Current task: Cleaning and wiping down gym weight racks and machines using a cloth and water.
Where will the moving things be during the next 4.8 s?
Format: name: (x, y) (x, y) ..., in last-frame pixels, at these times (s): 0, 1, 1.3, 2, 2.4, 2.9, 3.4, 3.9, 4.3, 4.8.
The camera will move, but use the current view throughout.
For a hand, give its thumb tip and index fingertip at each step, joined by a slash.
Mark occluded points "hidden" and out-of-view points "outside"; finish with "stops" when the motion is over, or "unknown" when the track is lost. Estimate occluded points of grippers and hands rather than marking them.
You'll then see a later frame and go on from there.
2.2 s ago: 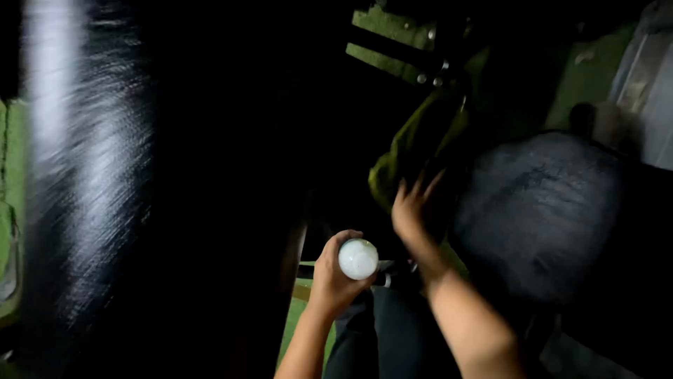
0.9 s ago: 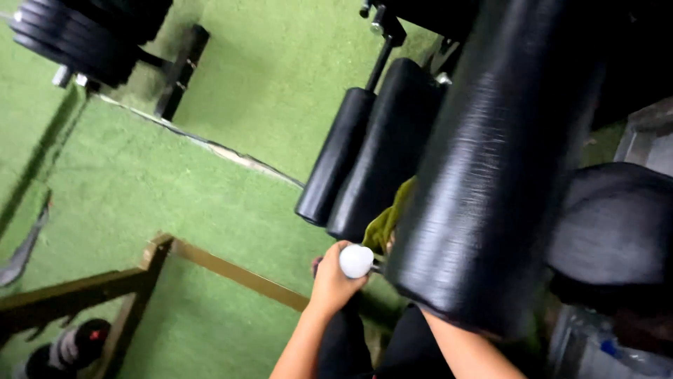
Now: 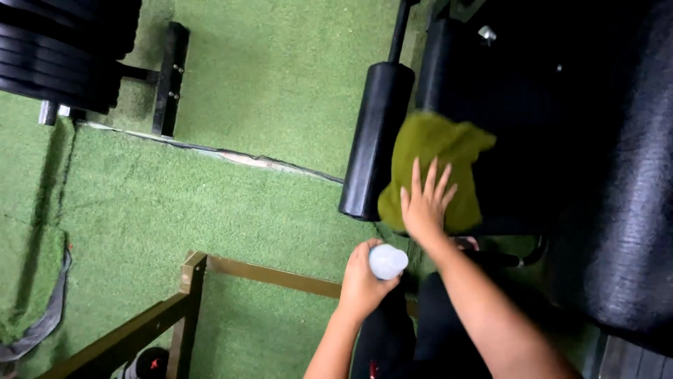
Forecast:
clear plastic water bottle with white cap: (386, 262) (368, 199) (365, 176) (368, 201) (369, 212) (367, 178) (359, 164) (296, 217) (222, 299) (179, 376)
olive green cloth: (435, 171) (453, 90) (449, 69) (440, 135) (436, 181) (455, 84) (448, 71) (351, 177) (232, 210) (163, 298)
left hand: (397, 275)/(377, 242) (375, 216)/(364, 178) (369, 192)/(362, 155) (368, 218)/(372, 180) (370, 231)/(374, 194) (371, 197)/(369, 161) (367, 180)/(354, 145) (311, 227)/(287, 202) (241, 302)/(209, 286) (200, 374)/(164, 372)
right hand: (403, 190)/(418, 161) (424, 79)/(452, 45) (432, 57)/(455, 20) (405, 170)/(435, 137) (395, 201)/(434, 173) (412, 88)/(455, 45) (417, 81)/(420, 52) (359, 153)/(361, 157) (260, 206)/(240, 209) (141, 254)/(131, 276)

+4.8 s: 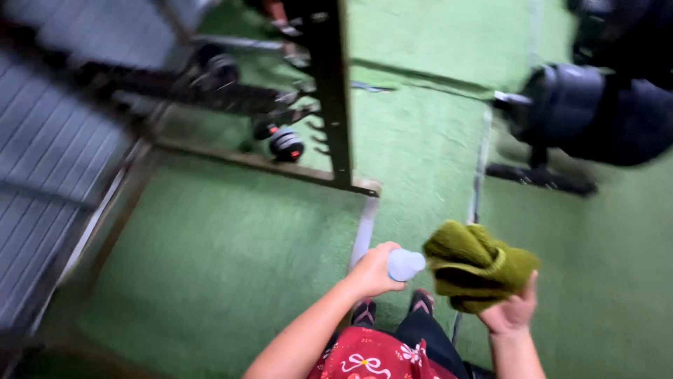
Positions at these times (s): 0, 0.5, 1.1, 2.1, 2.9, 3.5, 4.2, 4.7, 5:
clear plastic water bottle with white cap: (400, 265) (378, 255) (362, 305) outside outside outside outside outside outside
olive green cloth: (476, 267) (484, 223) (375, 263) outside outside hidden hidden hidden outside
left hand: (404, 285)/(400, 251) (390, 270)/(369, 242) (385, 305)/(359, 296) outside outside outside outside outside outside
right hand: (535, 271)/(499, 248) (523, 248)/(468, 243) (371, 233)/(354, 247) (237, 365)/outside outside unknown

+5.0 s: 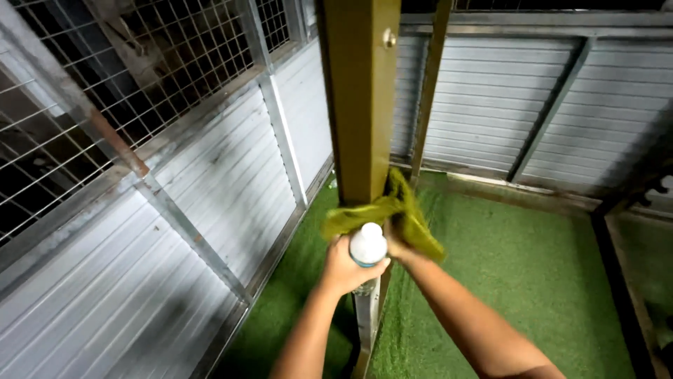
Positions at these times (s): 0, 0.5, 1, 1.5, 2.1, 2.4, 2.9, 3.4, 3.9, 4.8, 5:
clear plastic water bottle with white cap: (367, 252) (368, 251) (361, 251) (348, 253) (337, 250) (351, 275) (362, 324) (372, 341) (377, 350) (381, 349) (372, 353)
olive green cloth: (391, 214) (393, 140) (387, 251) (386, 240) (390, 258) (382, 272) (377, 296) (368, 323) (363, 346) (381, 339) (377, 352)
left hand: (386, 260)/(369, 222) (387, 259)/(369, 226) (381, 257)/(364, 224) (364, 259)/(347, 221) (353, 265)/(343, 236) (367, 285)/(356, 257) (378, 335)/(358, 304) (387, 349)/(370, 330) (391, 355)/(374, 342) (391, 357)/(378, 341) (382, 360)/(368, 346)
right hand: (372, 214)/(377, 194) (387, 135)/(373, 128) (374, 243)/(372, 227) (380, 231)/(372, 220) (377, 240)/(361, 238) (373, 252)/(357, 250) (362, 296)/(354, 292) (353, 321)/(350, 316) (353, 340)/(350, 335) (369, 334)/(364, 332) (372, 342)/(368, 345)

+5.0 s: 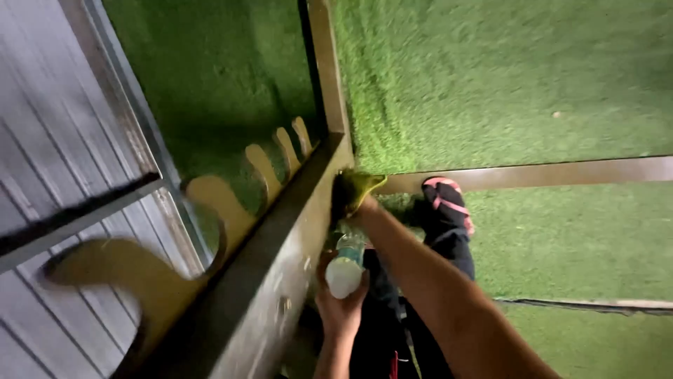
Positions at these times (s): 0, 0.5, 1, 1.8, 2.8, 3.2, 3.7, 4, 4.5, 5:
clear plastic water bottle with white cap: (345, 267) (341, 350) outside outside outside outside outside outside outside outside
olive green cloth: (356, 191) (355, 298) outside hidden outside outside outside outside hidden (255, 182)
left hand: (365, 274)/(334, 253) (370, 364)/(340, 331) outside outside outside outside outside outside outside outside
right hand: (343, 178)/(339, 189) (344, 344)/(310, 324) outside unknown

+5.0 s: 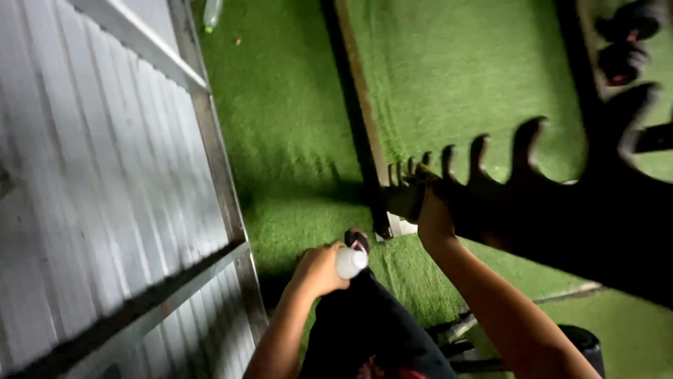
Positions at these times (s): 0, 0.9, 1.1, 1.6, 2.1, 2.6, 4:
clear plastic water bottle with white cap: (347, 263) (351, 232) (355, 233) (362, 250) (381, 264) (425, 283) (449, 212)
olive green cloth: (421, 184) (387, 196) (386, 193) (403, 219) (448, 231) (530, 264) (549, 227)
left hand: (347, 282)/(345, 251) (358, 248)/(357, 223) (363, 248)/(361, 222) (364, 263)/(367, 240) (379, 284)/(384, 252) (423, 315)/(428, 269) (440, 241)/(459, 185)
right hand: (424, 201)/(429, 196) (386, 201)/(388, 188) (387, 201)/(385, 187) (409, 235)/(409, 221) (443, 259)/(447, 242) (511, 289)/(515, 252) (519, 209)/(554, 178)

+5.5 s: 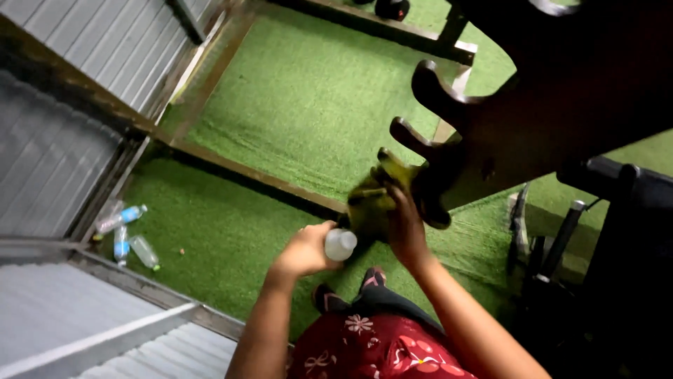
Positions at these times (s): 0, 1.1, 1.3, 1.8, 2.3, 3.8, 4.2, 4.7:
clear plastic water bottle with white cap: (338, 245) (323, 230) (284, 212) (261, 215) (274, 210) (302, 199) (299, 201) (301, 204)
olive green cloth: (387, 197) (352, 213) (326, 225) (309, 242) (333, 194) (339, 182) (361, 213) (354, 209)
left hand: (341, 268)/(340, 231) (314, 245)/(322, 222) (278, 225)/(289, 201) (256, 225)/(266, 206) (276, 220)/(282, 201) (301, 210)/(307, 191) (297, 212)/(304, 193) (299, 216)/(307, 196)
right hand: (396, 212)/(388, 184) (351, 212)/(339, 202) (335, 214)/(318, 212) (329, 233)/(316, 231) (334, 200)/(337, 198) (333, 197)/(333, 186) (358, 216)/(359, 211) (345, 214)/(346, 209)

